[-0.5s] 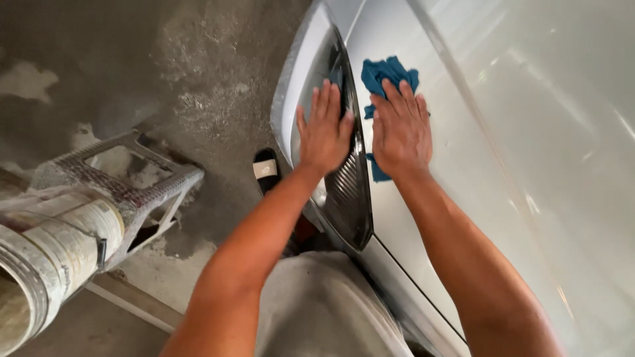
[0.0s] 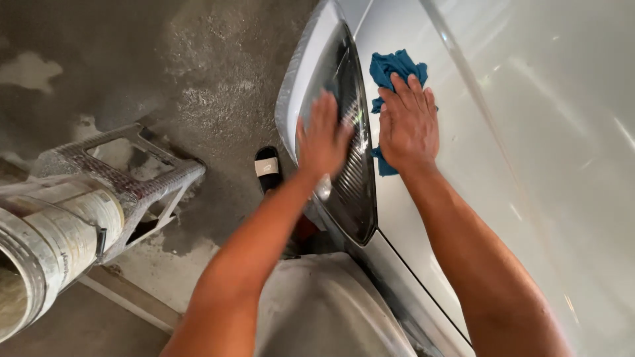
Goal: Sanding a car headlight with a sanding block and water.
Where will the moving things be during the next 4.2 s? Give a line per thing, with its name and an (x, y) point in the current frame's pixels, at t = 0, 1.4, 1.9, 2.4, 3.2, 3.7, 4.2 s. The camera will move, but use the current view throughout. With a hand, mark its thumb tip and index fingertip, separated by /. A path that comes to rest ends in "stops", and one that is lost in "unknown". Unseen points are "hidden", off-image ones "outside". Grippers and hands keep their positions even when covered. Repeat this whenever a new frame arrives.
small dark sanding block: (330, 90) (322, 166) (329, 167) (317, 154) (300, 137) (298, 137) (301, 157)
blue cloth: (397, 86) (396, 81) (397, 80) (313, 162) (392, 107) stops
left hand: (352, 138)/(334, 103) (350, 203)/(320, 168) (350, 204)/(323, 171) (321, 208)/(314, 189) (318, 153)/(299, 141) (319, 156)/(295, 143) (322, 167)/(298, 157)
right hand: (385, 106)/(382, 88) (385, 106)/(381, 88) (380, 108)/(380, 89) (322, 197)/(316, 179) (375, 131)/(376, 108) stops

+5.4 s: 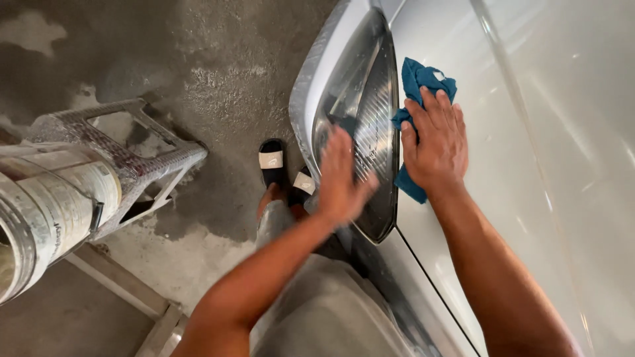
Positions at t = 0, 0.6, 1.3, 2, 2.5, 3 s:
small dark sanding block: (344, 126) (369, 124) (348, 62) (364, 71) (372, 62) (361, 46)
left hand: (369, 163)/(336, 125) (378, 171)/(355, 122) (360, 94)/(338, 64) (379, 120)/(357, 74) (383, 113)/(367, 70) (375, 91)/(356, 55)

